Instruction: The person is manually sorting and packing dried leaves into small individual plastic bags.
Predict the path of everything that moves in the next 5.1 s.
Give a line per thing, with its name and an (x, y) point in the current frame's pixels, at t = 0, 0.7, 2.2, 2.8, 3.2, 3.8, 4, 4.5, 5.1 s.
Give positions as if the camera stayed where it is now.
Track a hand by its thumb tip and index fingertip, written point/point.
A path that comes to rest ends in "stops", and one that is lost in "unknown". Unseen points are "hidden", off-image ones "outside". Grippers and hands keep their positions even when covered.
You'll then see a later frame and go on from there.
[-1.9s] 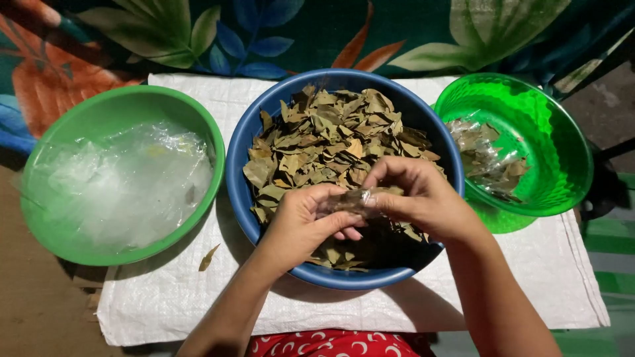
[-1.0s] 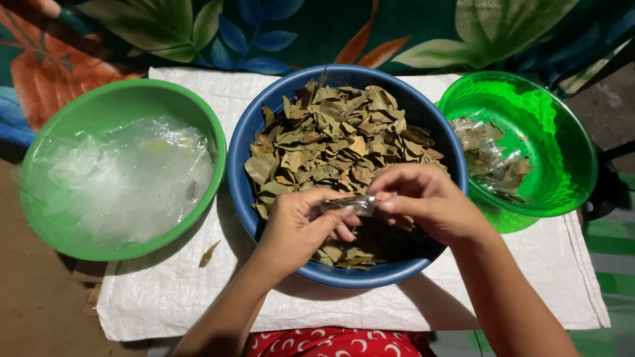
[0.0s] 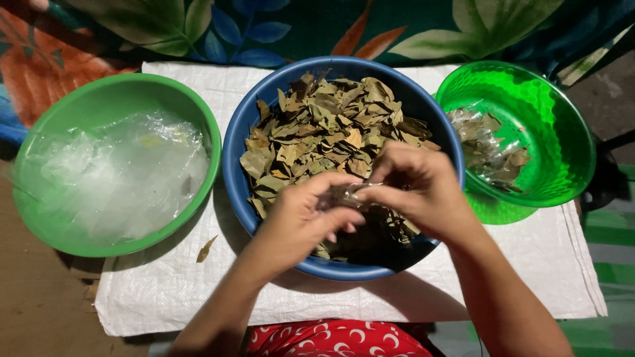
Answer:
small clear plastic bag of leaves: (347, 195) (338, 189) (337, 185) (330, 193) (335, 201) (328, 179) (334, 186) (343, 189) (349, 191)
left hand: (355, 217)/(358, 190) (342, 191)/(358, 190) (333, 173)/(344, 167) (323, 183)/(331, 169) (323, 182)/(336, 171) (331, 184)/(333, 158) (340, 191)/(342, 161) (336, 188)/(344, 176) (344, 197)/(347, 184)
right hand: (356, 196)/(371, 192) (360, 192)/(354, 186) (353, 180)/(347, 164) (343, 234)/(345, 236) (377, 241)/(379, 238) (371, 191)/(355, 177) (354, 193)/(347, 176) (368, 190)/(368, 199) (352, 199)/(356, 185)

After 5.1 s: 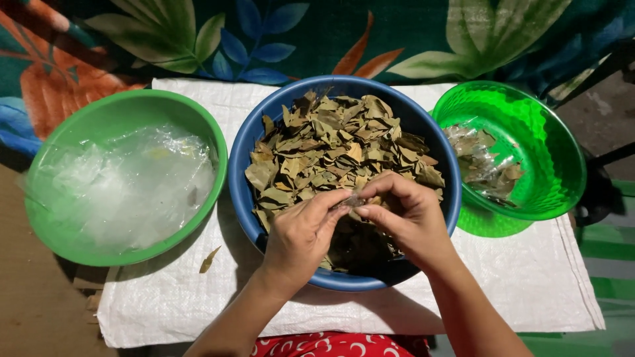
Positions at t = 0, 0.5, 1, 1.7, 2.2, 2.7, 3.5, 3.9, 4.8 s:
small clear plastic bag of leaves: (350, 202) (347, 209) (343, 222) (342, 204) (342, 188) (337, 188) (346, 201) (349, 207) (357, 210)
dried leaf: hidden hidden hidden hidden (408, 171) (369, 178) (356, 198) hidden hidden
left hand: (346, 208)/(349, 196) (339, 209)/(350, 205) (342, 215)/(352, 178) (327, 204)/(343, 185) (331, 195)/(331, 178) (327, 198)/(327, 181) (343, 216)/(345, 187) (352, 221)/(350, 189) (349, 212)/(351, 209)
right hand: (353, 210)/(358, 197) (371, 194)/(368, 189) (357, 216)/(360, 215) (394, 189)/(375, 191) (402, 179)/(419, 158) (379, 184)/(379, 180) (369, 205)/(357, 199) (352, 212)/(353, 207) (344, 232)/(346, 220)

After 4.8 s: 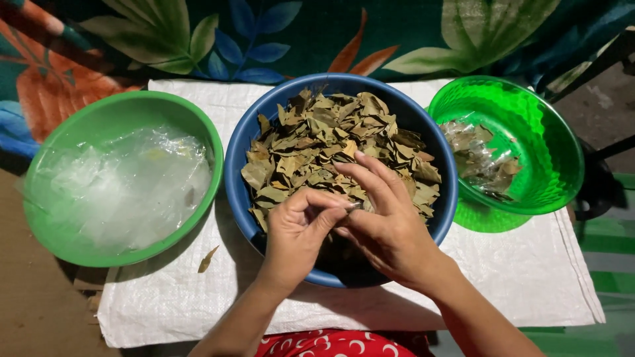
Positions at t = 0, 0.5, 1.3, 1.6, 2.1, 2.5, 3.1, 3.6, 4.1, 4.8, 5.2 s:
small clear plastic bag of leaves: (349, 207) (351, 206) (453, 161) (497, 179) (493, 175) (489, 172) stops
empty clear plastic bag: hidden hidden hidden hidden hidden hidden (144, 138) (142, 108) (144, 132) stops
left hand: (344, 209)/(345, 206) (347, 209)/(343, 209) (313, 215)/(312, 193) (320, 222)/(319, 207) (336, 229)/(335, 216) (260, 202)/(265, 189) (137, 150)/(136, 111) (147, 130)/(126, 130) (212, 159)/(206, 145) (191, 151)/(187, 148) (196, 132)/(192, 116)
right hand: (338, 229)/(341, 218) (343, 222)/(330, 210) (490, 187)/(485, 165) (520, 182)/(516, 174) (446, 176)/(434, 166) (337, 238)/(336, 156) (357, 187)/(350, 178) (365, 172)/(369, 167) (362, 169)/(368, 168) (362, 167)/(366, 169) (364, 169)/(364, 144)

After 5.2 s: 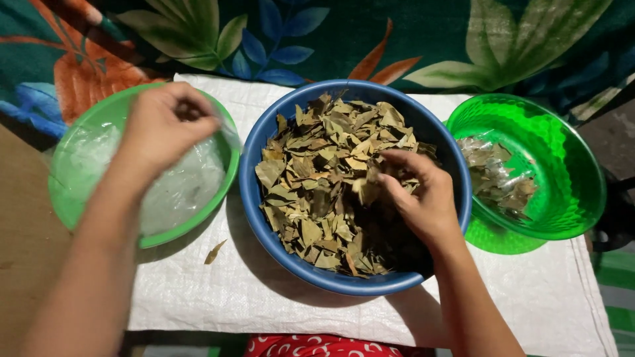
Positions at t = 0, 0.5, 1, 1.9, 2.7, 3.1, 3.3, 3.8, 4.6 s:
small clear plastic bag of leaves: (224, 127) (340, 175) (351, 183) (335, 184) (345, 193) (347, 198) (352, 196) (352, 185) (328, 174)
dried leaf: hidden hidden hidden (373, 163) (370, 172) (358, 193) hidden hidden hidden
left hand: (218, 127)/(217, 111) (331, 168)/(323, 172) (367, 193)/(359, 170) (335, 190)/(335, 189) (341, 200)/(334, 194) (342, 202)/(340, 195) (350, 209)/(345, 195) (345, 192)/(343, 182) (321, 172)/(318, 169)
right hand: (379, 177)/(382, 152) (350, 185)/(345, 174) (359, 170)/(355, 180) (385, 170)/(382, 166) (387, 174)/(382, 164) (363, 203)/(364, 193) (363, 195)/(369, 199) (364, 200)/(363, 187) (381, 216)/(376, 208)

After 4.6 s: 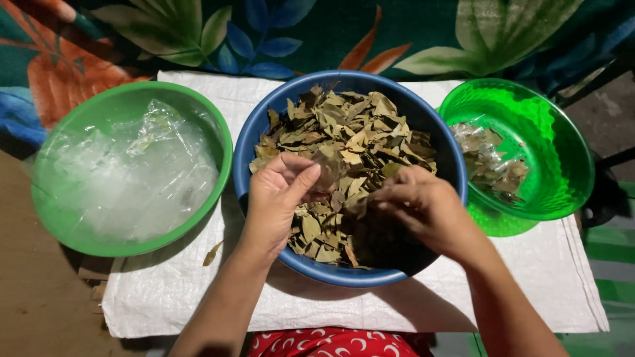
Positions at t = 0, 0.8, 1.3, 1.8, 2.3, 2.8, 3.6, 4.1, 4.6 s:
small clear plastic bag of leaves: (325, 169) (327, 162) (340, 171) (340, 177) (338, 180) (321, 167) (333, 177) (340, 182) (349, 189)
broad dried leaf: hidden (410, 150) (403, 165) (383, 147) (358, 167) (386, 153) (351, 162) (352, 177) hidden
left hand: (318, 167)/(315, 164) (325, 171)/(322, 145) (329, 168)/(327, 168) (332, 173)/(336, 177) (328, 177)/(326, 180) (311, 164)/(329, 164) (318, 178)/(331, 175) (337, 184)/(345, 171) (344, 185)/(339, 182)
right hand: (381, 208)/(375, 200) (407, 168)/(407, 122) (400, 174)/(395, 169) (382, 146)/(390, 145) (373, 169)/(372, 173) (392, 153)/(395, 153) (359, 167)/(357, 167) (359, 181)/(365, 179) (364, 183)/(352, 183)

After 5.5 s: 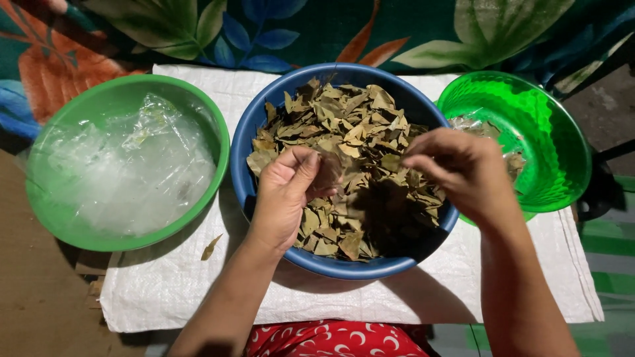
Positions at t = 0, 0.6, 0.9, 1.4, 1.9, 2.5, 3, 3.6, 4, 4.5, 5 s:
small clear plastic bag of leaves: (325, 173) (340, 174) (344, 175) (339, 179) (320, 185) (321, 177) (334, 187) (336, 183) (342, 185) (348, 190) (353, 190)
dried leaf: (394, 162) (381, 159) (358, 164) hidden hidden hidden hidden hidden hidden hidden hidden
dried brown leaf: hidden hidden hidden hidden hidden hidden (391, 150) (358, 161) (357, 169) (366, 182) (368, 178)
left hand: (317, 156)/(322, 160) (331, 164)/(335, 165) (342, 168)/(344, 166) (341, 172)/(343, 172) (312, 179)/(320, 169) (311, 164)/(319, 163) (326, 176)/(335, 168) (325, 172)/(334, 162) (337, 180)/(342, 165) (341, 182)/(350, 172) (346, 186)/(353, 169)
right hand: (402, 161)/(404, 162) (389, 157)/(401, 162) (366, 166)/(361, 163) (363, 168)/(360, 131) (395, 205)/(389, 198) (360, 205)/(359, 204) (411, 154)/(417, 152) (373, 174)/(381, 174) (370, 177)/(369, 173) (379, 179)/(374, 180) (380, 174)/(384, 170)

